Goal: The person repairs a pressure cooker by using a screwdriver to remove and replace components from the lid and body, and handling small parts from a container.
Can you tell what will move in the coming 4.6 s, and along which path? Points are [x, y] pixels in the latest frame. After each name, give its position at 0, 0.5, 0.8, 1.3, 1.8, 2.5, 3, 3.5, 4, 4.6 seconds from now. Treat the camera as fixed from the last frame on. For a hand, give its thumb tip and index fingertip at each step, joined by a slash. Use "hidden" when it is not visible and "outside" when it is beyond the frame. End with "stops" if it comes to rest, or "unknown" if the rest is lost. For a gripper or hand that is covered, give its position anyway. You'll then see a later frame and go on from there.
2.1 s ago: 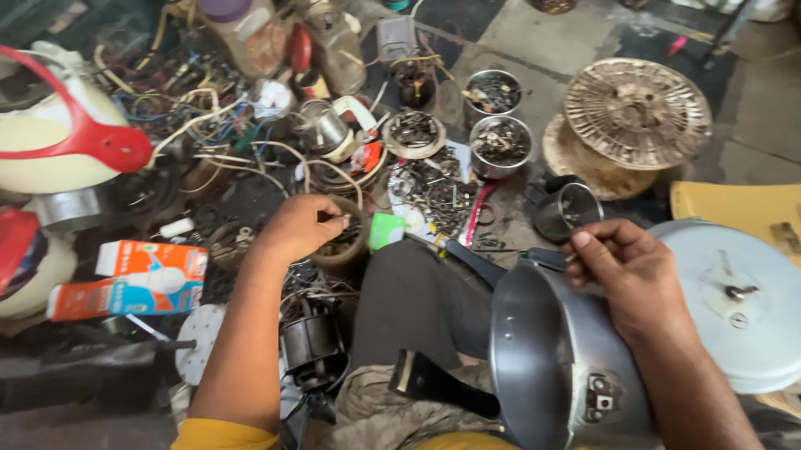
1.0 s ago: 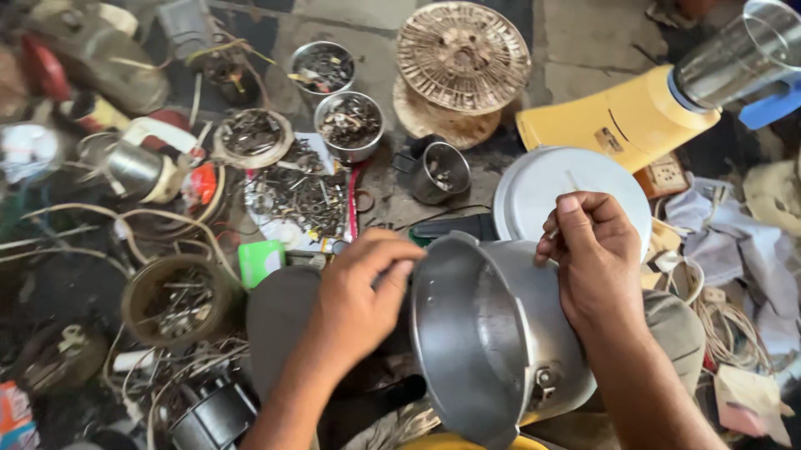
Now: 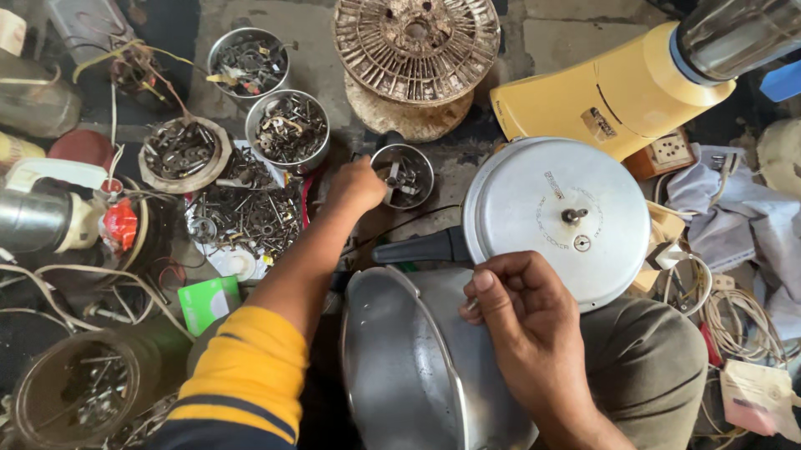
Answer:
small metal screw: [472, 304] [472, 293] [469, 292] [470, 294] [462, 304] [467, 297] [464, 301] [468, 303] [479, 318] [474, 317]
left hand: [384, 174]/[370, 168] [406, 164]/[405, 155] [421, 172]/[418, 175] [421, 178]/[419, 173] [364, 169]/[372, 156] [375, 175]/[382, 164] [402, 171]/[403, 171] [422, 181]/[419, 184] [398, 197]/[397, 198] [390, 197]/[390, 200]
right hand: [482, 279]/[480, 278] [480, 268]/[479, 268] [481, 267]/[478, 265] [479, 270]/[478, 270] [471, 279]/[469, 277] [474, 273]/[468, 271] [472, 276]/[466, 271] [479, 278]/[474, 273] [489, 288]/[484, 286] [481, 289]/[478, 285]

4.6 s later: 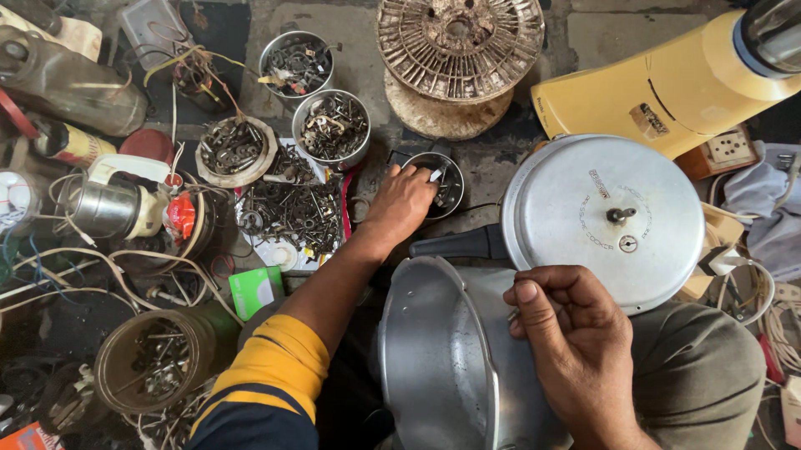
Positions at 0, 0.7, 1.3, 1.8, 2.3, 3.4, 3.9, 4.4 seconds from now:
small steel grinder jar: [434, 185] [444, 194] [438, 194] [402, 187] [401, 185] [388, 193] [392, 189] [387, 184]
small metal screw: [514, 316] [514, 319] [496, 327] [502, 329] [505, 323] [503, 322] [503, 318] [503, 304]
left hand: [427, 195]/[426, 197] [419, 188]/[397, 174] [417, 202]/[400, 190] [380, 191]/[386, 183] [381, 193]/[388, 190] [382, 203]/[374, 193] [386, 200]/[370, 196] [378, 198]/[361, 183]
right hand: [523, 288]/[519, 284] [524, 291]/[520, 286] [504, 303]/[503, 293] [509, 298]/[508, 293] [513, 294]/[513, 288] [511, 292]/[510, 286] [512, 289]/[511, 284] [523, 284]/[516, 280]

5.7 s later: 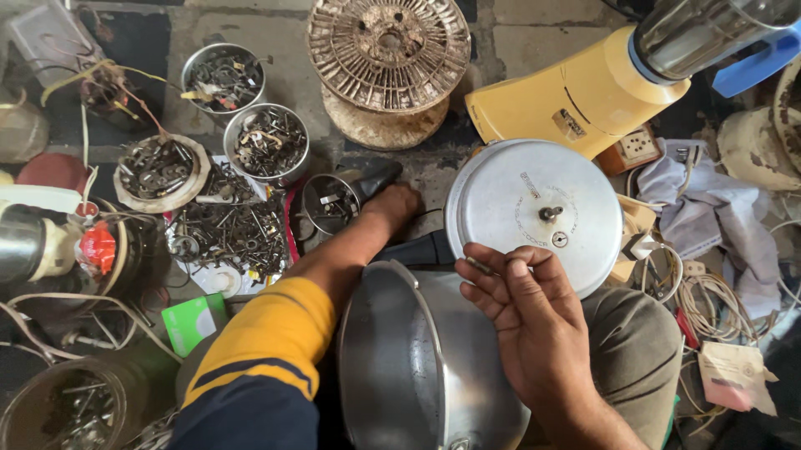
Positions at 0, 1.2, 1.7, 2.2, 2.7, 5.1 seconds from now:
left hand: [410, 205]/[414, 202] [452, 327]/[458, 311] [449, 352]/[468, 313] [453, 354]/[474, 319] [454, 360]/[472, 327] [348, 273]/[354, 258]
right hand: [519, 266]/[508, 263] [485, 301]/[476, 293] [483, 300]/[476, 291] [480, 297]/[476, 289] [490, 301]/[481, 294] [443, 269]/[441, 269]

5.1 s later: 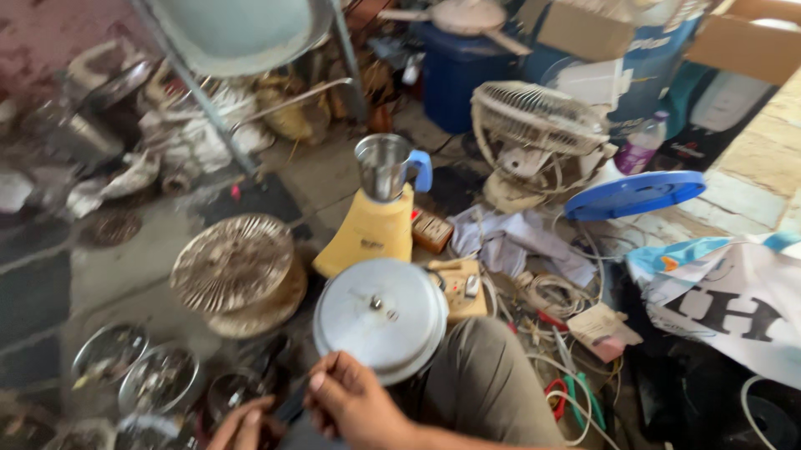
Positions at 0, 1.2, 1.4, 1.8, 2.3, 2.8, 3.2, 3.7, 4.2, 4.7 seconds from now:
left hand: [266, 427]/[269, 412] [196, 444]/[191, 443] [218, 440]/[214, 440] [222, 438]/[216, 441] [229, 432]/[226, 431] [242, 426]/[243, 404] [251, 407]/[253, 391] [230, 403]/[199, 406] [269, 411]/[254, 396] [242, 402]/[237, 393]
right hand: [318, 377]/[320, 379] [307, 365]/[309, 370] [307, 359]/[309, 363] [309, 357]/[313, 361] [280, 383]/[281, 374] [290, 376]/[296, 376] [290, 380]/[294, 382] [290, 371]/[295, 372] [270, 368]/[267, 375] [274, 370]/[278, 368]

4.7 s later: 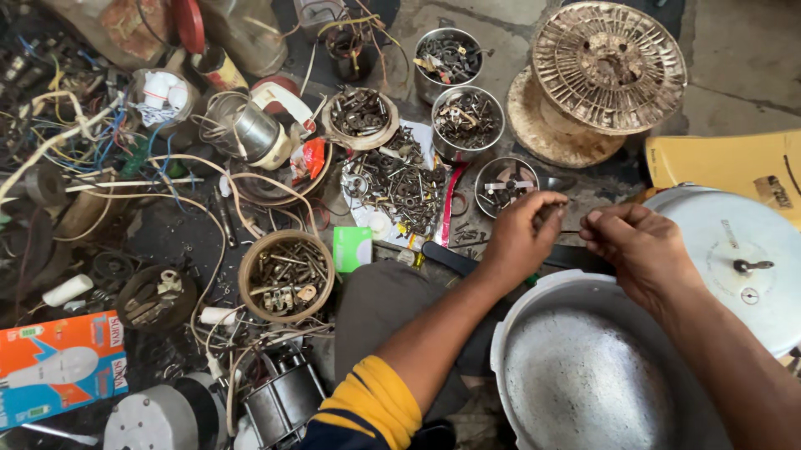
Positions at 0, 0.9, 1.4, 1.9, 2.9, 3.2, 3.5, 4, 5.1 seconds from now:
aluminium pressure cooker body: [611, 375] [611, 375] [611, 375] [614, 364] [621, 343] [592, 322] [588, 315] [582, 298] [605, 363]
small metal screw: [586, 231] [562, 221] hidden hidden hidden hidden hidden hidden hidden
left hand: [558, 216]/[558, 204] [554, 219]/[554, 215] [540, 215]/[535, 213] [554, 276]/[547, 263] [510, 278]/[505, 271] [474, 286]/[475, 287] [472, 283]/[472, 285] [450, 298]/[467, 299] [521, 327]/[521, 316]
right hand: [598, 215]/[595, 216] [570, 231]/[569, 225] [570, 225]/[578, 221] [666, 188]/[656, 194] [712, 342]/[688, 329] [674, 286]/[648, 293] [670, 276]/[643, 282] [695, 241]/[669, 244] [750, 320]/[736, 301]

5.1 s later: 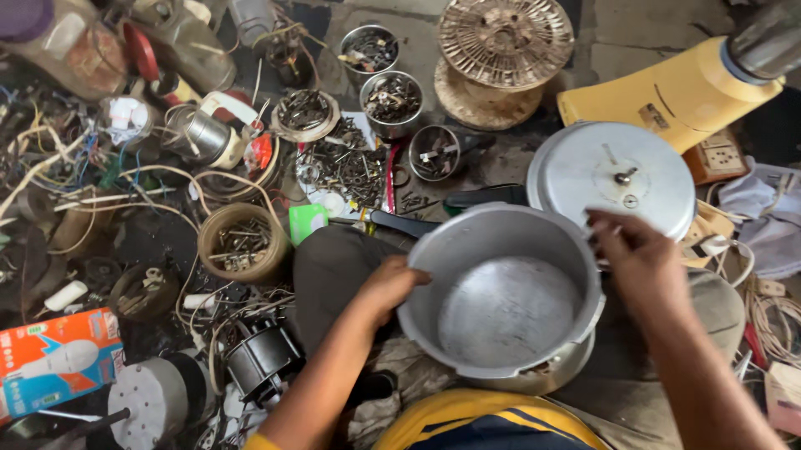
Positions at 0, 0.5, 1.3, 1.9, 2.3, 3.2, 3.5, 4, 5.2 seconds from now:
aluminium pressure cooker body: [503, 295] [531, 300] stops
small metal screw: hidden hidden hidden [447, 179] [444, 179] [437, 179] [441, 162] [431, 157] [449, 149]
left hand: [430, 277]/[435, 270] [438, 270]/[443, 262] [351, 180]/[354, 165] [299, 180]/[306, 178] [314, 171]/[312, 171] [339, 172]/[341, 165] [337, 177]/[343, 167] [341, 179]/[347, 172] [403, 181]/[415, 169]
right hand: [596, 226]/[588, 215] [443, 200]/[439, 180] [456, 190]/[453, 180] [455, 188]/[448, 175] [445, 189]/[452, 185] [444, 185]/[449, 179] [440, 172]/[447, 165] [433, 169]/[440, 167] [453, 155]/[457, 151]

